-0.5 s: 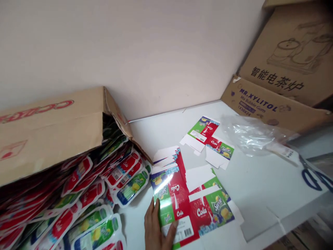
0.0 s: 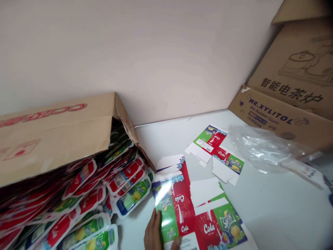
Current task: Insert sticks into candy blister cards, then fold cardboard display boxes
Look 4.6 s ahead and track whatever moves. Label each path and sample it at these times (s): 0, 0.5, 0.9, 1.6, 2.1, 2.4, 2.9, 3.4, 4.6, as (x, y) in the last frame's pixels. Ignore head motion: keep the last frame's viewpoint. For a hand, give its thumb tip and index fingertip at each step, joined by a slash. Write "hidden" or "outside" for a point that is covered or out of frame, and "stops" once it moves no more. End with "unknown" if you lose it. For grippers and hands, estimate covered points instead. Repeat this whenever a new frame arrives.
red and green cardboard display box: (216, 153) (216, 153) (216, 152) (229, 207) hidden hidden hidden hidden hidden
stack of flat printed box blanks: (199, 230) (202, 239) outside stops

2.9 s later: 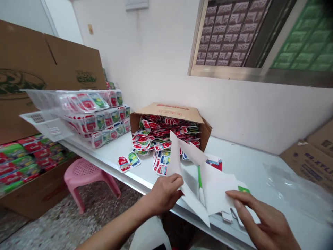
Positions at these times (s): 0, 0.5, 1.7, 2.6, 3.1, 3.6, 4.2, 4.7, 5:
red and green cardboard display box: (200, 182) (196, 189) (200, 172) (204, 181) (214, 175) (218, 171) (196, 172) (197, 176) (197, 177)
left hand: (183, 192)/(183, 189) (184, 212)/(186, 201) (175, 176)/(177, 162) (186, 162)/(188, 159) (190, 174)/(188, 177) (204, 187)/(210, 186) (194, 174)/(189, 161) (187, 177)/(192, 172) (198, 190)/(194, 174)
right hand: (237, 210)/(229, 197) (215, 193)/(199, 181) (217, 180)/(214, 181) (222, 169)/(217, 170) (252, 156)/(241, 153) (227, 165)/(226, 163) (214, 177)/(208, 171) (211, 178)/(209, 175) (210, 179)/(209, 173)

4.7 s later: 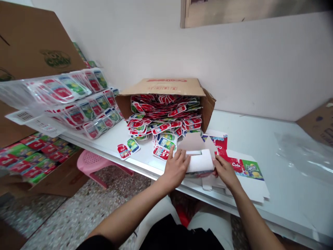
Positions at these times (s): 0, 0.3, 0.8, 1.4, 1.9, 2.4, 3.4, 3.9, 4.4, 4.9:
red and green cardboard display box: (197, 158) (197, 158) (194, 158) (190, 156) (189, 156) (189, 156) (190, 160) (193, 162) (191, 167) (191, 166)
left hand: (185, 162)/(190, 156) (198, 173)/(193, 157) (195, 177)/(203, 166) (196, 178)/(201, 167) (196, 179)/(201, 170) (197, 179)/(201, 168) (182, 155)/(178, 148) (187, 156)/(183, 146) (186, 157)/(181, 144) (202, 188)/(179, 164)
right hand: (212, 159)/(210, 155) (211, 161)/(210, 153) (213, 150)/(212, 143) (200, 151)/(205, 143) (199, 152)/(201, 141) (199, 155)/(202, 145) (201, 163)/(199, 153) (204, 166)/(205, 157) (195, 158)/(189, 149) (194, 159)/(188, 148)

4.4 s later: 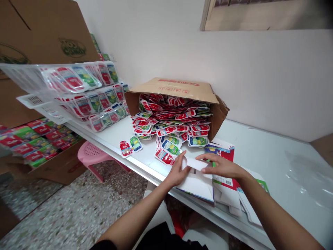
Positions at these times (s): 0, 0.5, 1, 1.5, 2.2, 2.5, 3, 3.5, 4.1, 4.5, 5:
red and green cardboard display box: (198, 179) (196, 178) (196, 179) (191, 176) (200, 182) (204, 183) (266, 155) (272, 127) stops
red and green cardboard display box: hidden hidden hidden hidden hidden hidden (240, 180) (232, 178) (218, 161) (218, 150) (220, 167)
left hand: (191, 166)/(187, 151) (205, 202)/(183, 172) (206, 201)/(191, 178) (200, 195)/(184, 174) (206, 207)/(188, 174) (205, 213)/(188, 177) (198, 188)/(194, 166) (211, 205)/(210, 183) (199, 160)/(201, 159) (197, 166)/(200, 165) (227, 193)/(213, 157)
right hand: (202, 169)/(196, 157) (200, 169)/(194, 156) (200, 169)/(195, 155) (193, 182)/(191, 165) (202, 175)/(202, 159) (212, 169)/(206, 157) (273, 148)/(267, 149) (233, 174)/(236, 172) (315, 169)/(296, 157) (235, 163)/(236, 149) (225, 172)/(221, 155)

